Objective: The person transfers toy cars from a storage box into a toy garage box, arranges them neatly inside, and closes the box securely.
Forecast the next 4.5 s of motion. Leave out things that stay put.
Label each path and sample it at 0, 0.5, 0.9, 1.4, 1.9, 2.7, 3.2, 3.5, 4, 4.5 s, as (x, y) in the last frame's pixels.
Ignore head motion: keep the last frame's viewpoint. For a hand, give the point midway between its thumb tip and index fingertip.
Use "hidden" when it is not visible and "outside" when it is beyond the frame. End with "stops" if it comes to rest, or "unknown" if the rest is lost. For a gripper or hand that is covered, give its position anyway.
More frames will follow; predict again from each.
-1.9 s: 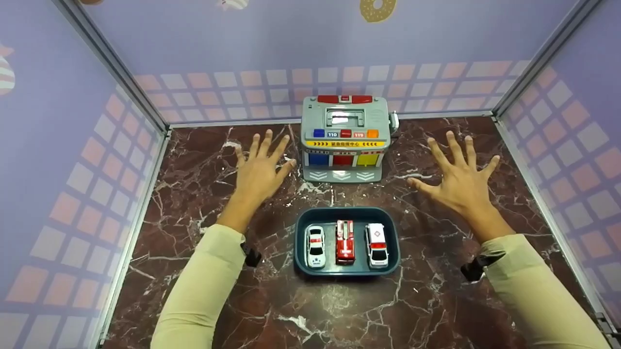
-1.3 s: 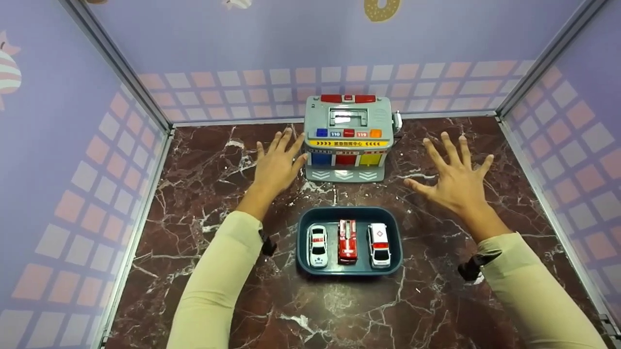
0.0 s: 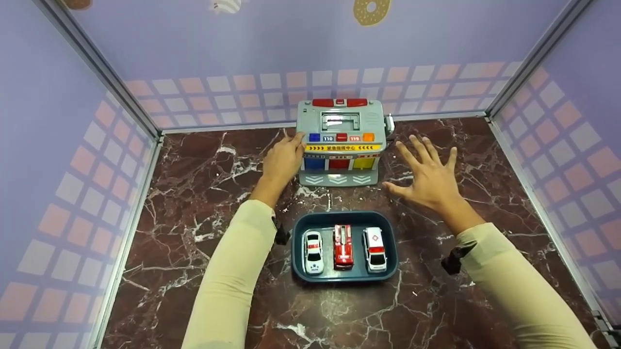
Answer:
right hand: (387, 160) (377, 156) (370, 152) (365, 150) (372, 150) (374, 149) (374, 149) (373, 150) (372, 151) (376, 169)

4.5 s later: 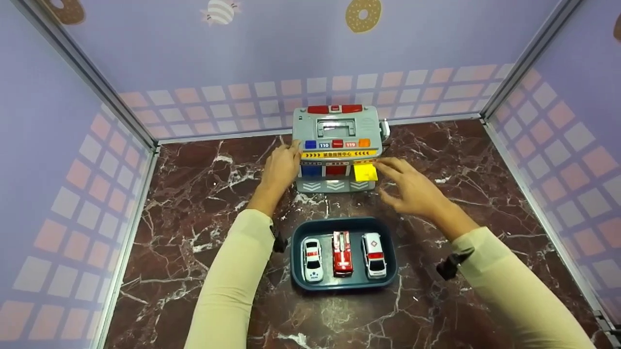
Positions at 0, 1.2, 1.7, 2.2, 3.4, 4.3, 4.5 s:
white toy ambulance: (374, 255) (374, 255) (374, 257) (373, 257) (374, 247) (382, 224) (384, 218)
right hand: (372, 174) (363, 244) (364, 257) (362, 257) (362, 247) (370, 223) (372, 217)

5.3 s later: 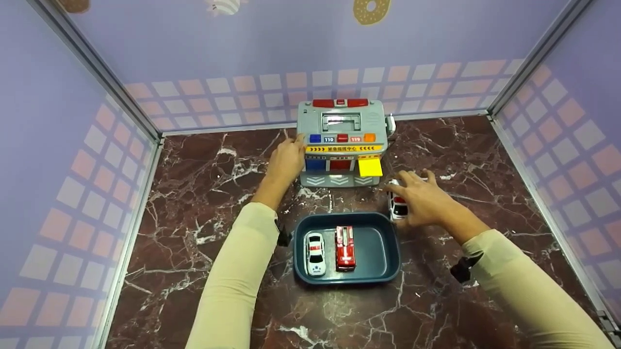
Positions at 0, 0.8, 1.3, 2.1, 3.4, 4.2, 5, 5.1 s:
white toy ambulance: (397, 202) (389, 199) (381, 198) (372, 194) (366, 189) (364, 185) stops
right hand: (385, 202) (380, 201) (372, 196) (363, 191) (361, 188) (365, 186) stops

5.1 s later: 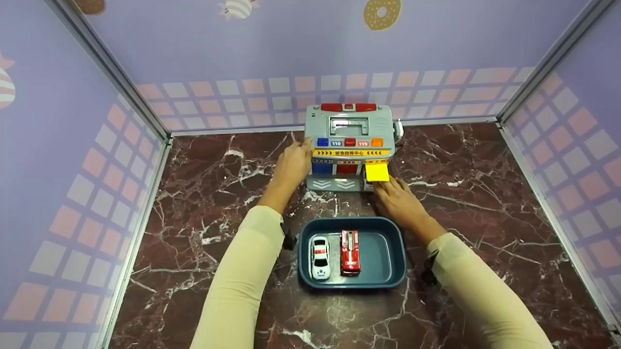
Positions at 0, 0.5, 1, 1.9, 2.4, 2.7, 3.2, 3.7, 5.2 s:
right hand: (371, 188) (369, 192) (368, 191) (368, 185) (368, 184) (366, 186) (369, 194) (387, 187) (370, 162)

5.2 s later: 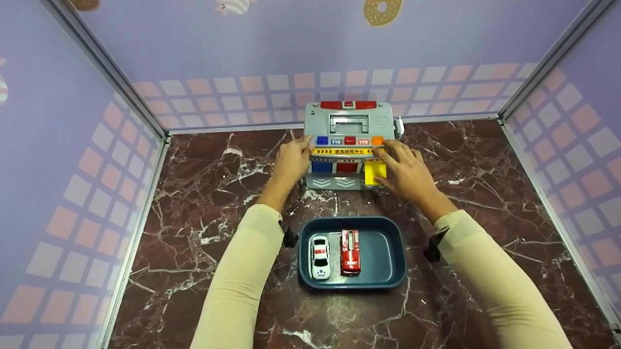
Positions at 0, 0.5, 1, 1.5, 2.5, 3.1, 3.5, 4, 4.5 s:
right hand: (370, 160) (366, 158) (366, 157) (367, 154) (368, 150) (366, 156) (364, 156) (342, 155) (350, 154)

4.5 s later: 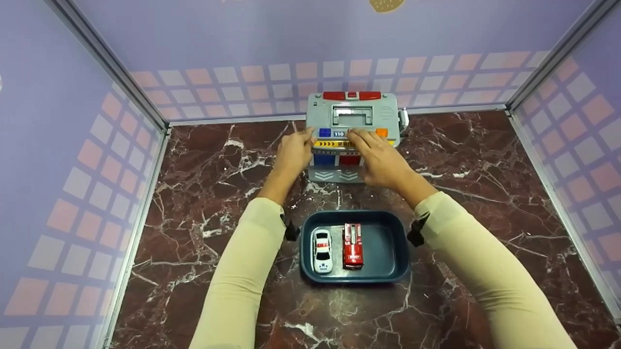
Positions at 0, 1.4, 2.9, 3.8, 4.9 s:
red toy fire truck: (353, 245) (353, 245) (351, 248) (353, 247) (362, 230)
right hand: (353, 147) (349, 167) (342, 246) (344, 249) (352, 232)

